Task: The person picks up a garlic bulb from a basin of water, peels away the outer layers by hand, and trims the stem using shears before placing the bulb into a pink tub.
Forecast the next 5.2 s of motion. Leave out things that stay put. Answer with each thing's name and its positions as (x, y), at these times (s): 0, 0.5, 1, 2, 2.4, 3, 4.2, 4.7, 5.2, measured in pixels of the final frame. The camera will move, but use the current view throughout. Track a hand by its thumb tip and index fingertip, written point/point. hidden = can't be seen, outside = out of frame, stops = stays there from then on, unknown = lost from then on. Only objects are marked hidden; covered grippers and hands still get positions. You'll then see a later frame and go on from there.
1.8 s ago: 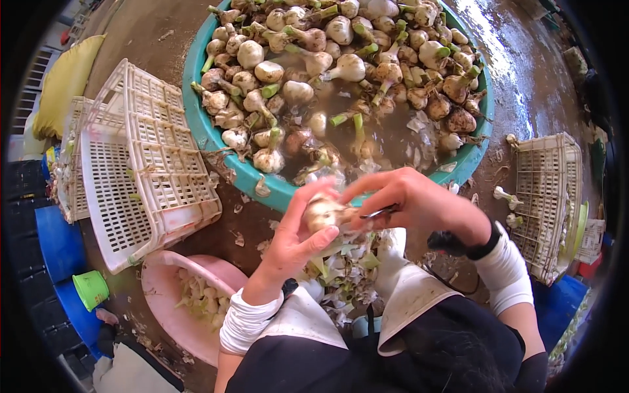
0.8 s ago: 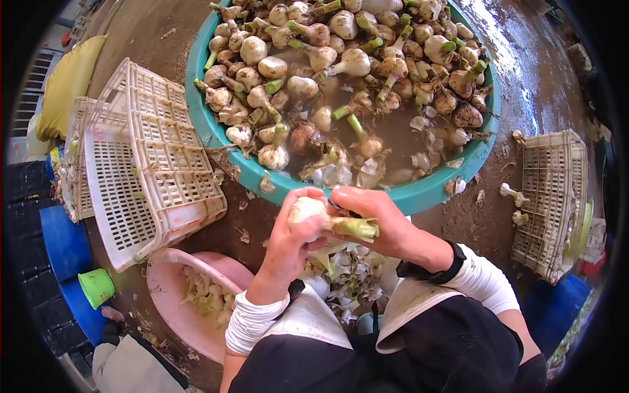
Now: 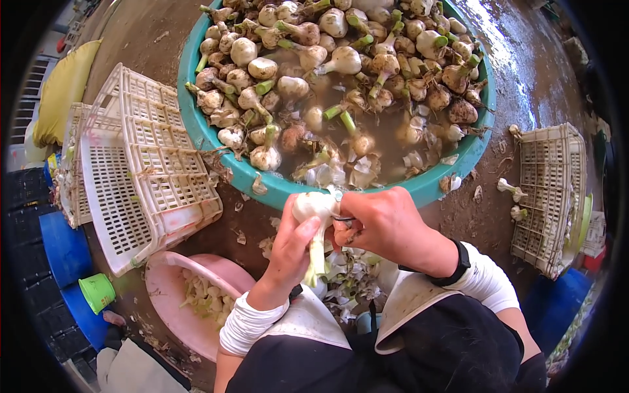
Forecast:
small metal knife: (343, 219) (350, 227) (359, 206) (349, 208) (345, 209) hidden hidden (399, 159) (344, 239)
garlic bulb with long pale stem: (314, 208) (318, 207) (319, 218) (323, 235) (318, 231) (131, 208) hidden hidden hidden
garlic bulb with green stem: (363, 144) (363, 144) (363, 144) (363, 144) (363, 144) hidden (313, 221) (334, 216) (317, 215)
left hand: (317, 221)/(318, 197) (312, 213)/(332, 198) (322, 241)/(322, 205) (318, 248)/(317, 214) (320, 237)/(311, 200) (152, 223)/(182, 174) (292, 197)/(314, 199) (330, 224)/(327, 203) (320, 221)/(319, 193)
right hand: (341, 227)/(352, 215) (339, 233)/(351, 218) (335, 239)/(327, 196) (356, 174)/(365, 166) (326, 224)/(330, 216) (344, 147)/(358, 139) (338, 231)/(336, 198) (375, 184)/(387, 166) (343, 239)/(350, 235)

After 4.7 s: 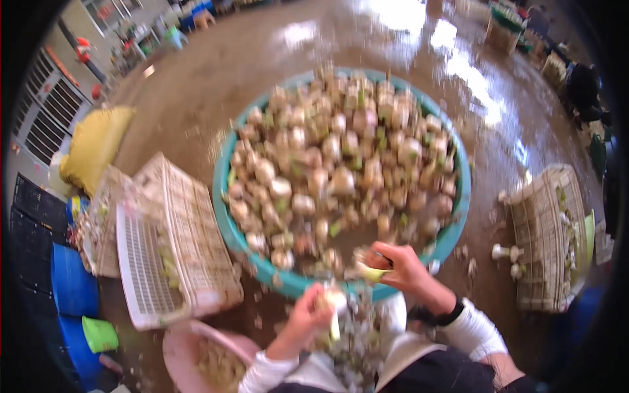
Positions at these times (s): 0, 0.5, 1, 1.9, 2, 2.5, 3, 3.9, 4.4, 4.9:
small metal knife: (381, 258) (340, 318) (337, 295) (342, 301) (341, 304) (351, 300) (353, 297) (339, 299) (332, 302) hidden
garlic bulb with green stem: (332, 301) (320, 300) (317, 303) (320, 301) (319, 305) (321, 308) (320, 308) (322, 312) (321, 314) (314, 316)
left hand: (329, 307)/(329, 293) (321, 304)/(322, 286) (310, 303)/(318, 287) (315, 310)/(319, 275) (315, 312)/(320, 276) (316, 315)/(318, 276) (314, 314)/(313, 274) (316, 328)/(319, 278) (318, 326)/(315, 278) (312, 330)/(309, 276)
right hand: (363, 278)/(373, 264) (340, 318)/(345, 315) (331, 310)/(335, 296) (334, 316)/(338, 302) (337, 319)/(338, 308) (340, 303)/(349, 300) (342, 297)/(346, 292) (342, 312)/(345, 304) (337, 317)/(335, 307) (361, 278)/(364, 273)

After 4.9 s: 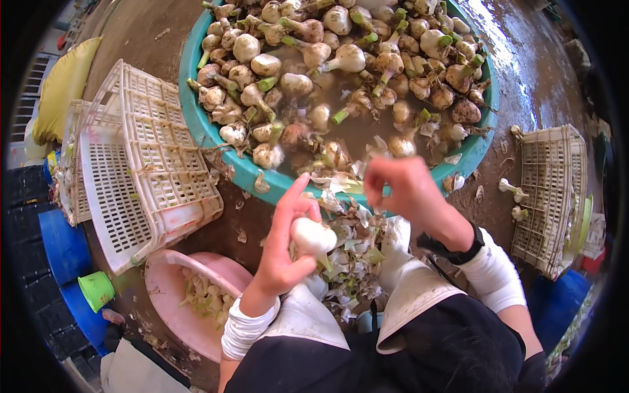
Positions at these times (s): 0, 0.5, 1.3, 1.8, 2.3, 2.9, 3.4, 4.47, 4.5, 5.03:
small metal knife: hidden hidden (363, 193) (362, 203) (387, 176) (411, 149) (354, 240) (422, 149) (415, 154) (393, 179)
large garlic bulb with long green stem: (401, 147) (381, 169) (323, 230) (314, 215) (322, 214) (332, 229) (334, 222) (127, 229) (135, 228) hidden
small garlic bulb with green stem: (402, 112) (402, 112) (402, 112) (402, 112) (402, 112) (402, 112) (402, 112) (404, 130) (391, 138) (284, 208)
left hand: (311, 259)/(304, 179) (292, 211)/(311, 188) (336, 247)/(322, 205) (297, 211)/(310, 186) (312, 226)/(321, 199) (318, 237)/(331, 215) (327, 228)/(334, 205) (231, 216)/(255, 200) (267, 219)/(285, 192) (316, 218)/(292, 191)
right hand: (374, 184)/(379, 176) (389, 187)/(385, 161) (340, 210)/(338, 202) (330, 228)/(331, 209) (336, 240)/(349, 205) (389, 166)/(399, 161) (357, 240)/(365, 229) (414, 156)/(412, 146) (411, 162)/(406, 152) (347, 217)/(352, 224)

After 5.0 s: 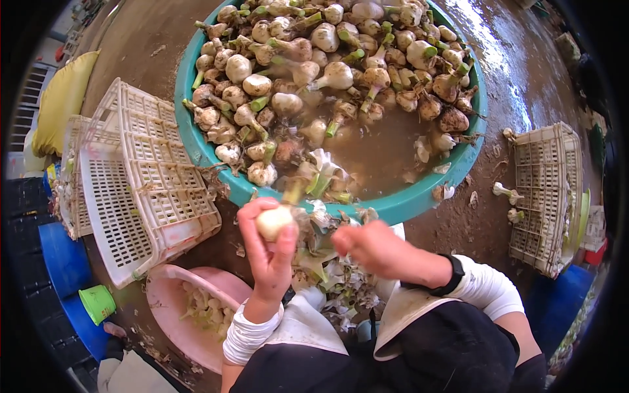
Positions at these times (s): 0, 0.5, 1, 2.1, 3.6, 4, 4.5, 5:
small metal knife: (382, 191) (348, 228) hidden hidden hidden hidden hidden hidden
small garlic bulb with green stem: (274, 223) (296, 232) (303, 227) (305, 241) hidden hidden hidden hidden
garlic bulb with slim green stem: hidden hidden hidden hidden hidden (346, 178) (340, 199) (296, 235)
clump of wet garlic peels: hidden hidden hidden (321, 186) (336, 187) (359, 289) hidden hidden
left hand: (307, 231)/(284, 207) (280, 219)/(310, 215) (309, 243)/(316, 218) (309, 261)/(315, 228) (328, 192)/(323, 173) (338, 294)/(344, 282) (321, 237)/(321, 202) (308, 238)/(285, 211)
right hand: (337, 230)/(343, 236) (328, 232)/(322, 213) (356, 200)/(366, 189) (345, 200)/(352, 195) (341, 200)/(343, 175) (366, 294)/(352, 273) (351, 217)/(343, 208) (326, 242)/(326, 239)

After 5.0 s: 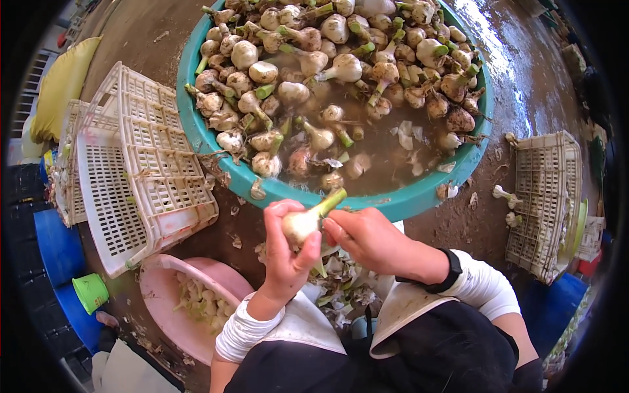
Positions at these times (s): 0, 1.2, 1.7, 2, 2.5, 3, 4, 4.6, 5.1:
small metal knife: hidden hidden (358, 218) hidden hidden hidden (346, 192) (347, 210) (347, 224)
garlic bulb with slim green stem: (301, 228) (310, 222) (320, 230) (305, 230) hidden hidden hidden hidden hidden
small garlic bulb with thick green stem: (332, 114) (332, 114) (332, 114) (332, 114) (320, 119) (297, 219) (304, 228) (305, 216) (318, 227)
left hand: (313, 231)/(290, 202) (306, 229)/(311, 214) (325, 239)/(321, 216) (312, 246)/(305, 211) (247, 211)/(257, 190) (312, 224)/(293, 193) (320, 237)/(298, 202) (303, 222)/(315, 200) (310, 220)/(319, 213)
right hand: (330, 236)/(330, 233) (338, 227)/(344, 199) (351, 208)/(360, 200) (401, 154)/(399, 153) (340, 144)/(343, 141) (319, 222)/(325, 219) (321, 215)/(323, 198) (348, 216)/(352, 204) (335, 239)/(344, 226)

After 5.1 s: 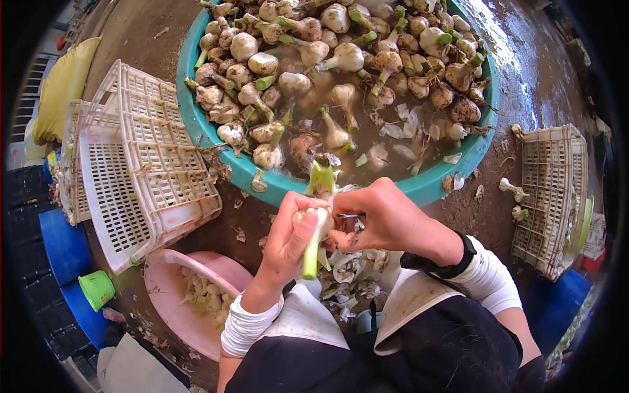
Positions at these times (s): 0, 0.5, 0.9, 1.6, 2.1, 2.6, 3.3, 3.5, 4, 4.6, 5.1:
small metal knife: (349, 217) (371, 163) (333, 214) (345, 222) hidden hidden (313, 182) (322, 184) (329, 211) (337, 193) hidden
small garlic bulb with thick green stem: (314, 220) (302, 230) (303, 231) (316, 232) (266, 317) hidden hidden hidden hidden hidden hidden
small garlic bulb with tapered stem: (337, 138) (337, 138) (337, 138) (337, 138) (312, 172) (287, 208) (260, 224) (278, 220) (275, 219) (276, 220) (286, 229)
left hand: (310, 213)/(320, 206) (307, 240)/(310, 197) (310, 244)/(311, 199) (317, 255)/(305, 194) (294, 303)/(304, 296) (236, 274)/(234, 246) (289, 229)/(268, 197) (286, 224)/(281, 198) (278, 215)/(288, 196) (294, 225)/(282, 189) (295, 234)/(305, 206)
right hand: (337, 233)/(346, 219) (350, 188)/(359, 186) (332, 235)/(329, 220) (333, 244)/(351, 228) (364, 150)/(341, 136) (334, 212)/(319, 185) (310, 199)/(313, 212) (306, 210)/(309, 199) (315, 239)/(314, 214) (314, 229)/(314, 204) (335, 227)/(333, 207)

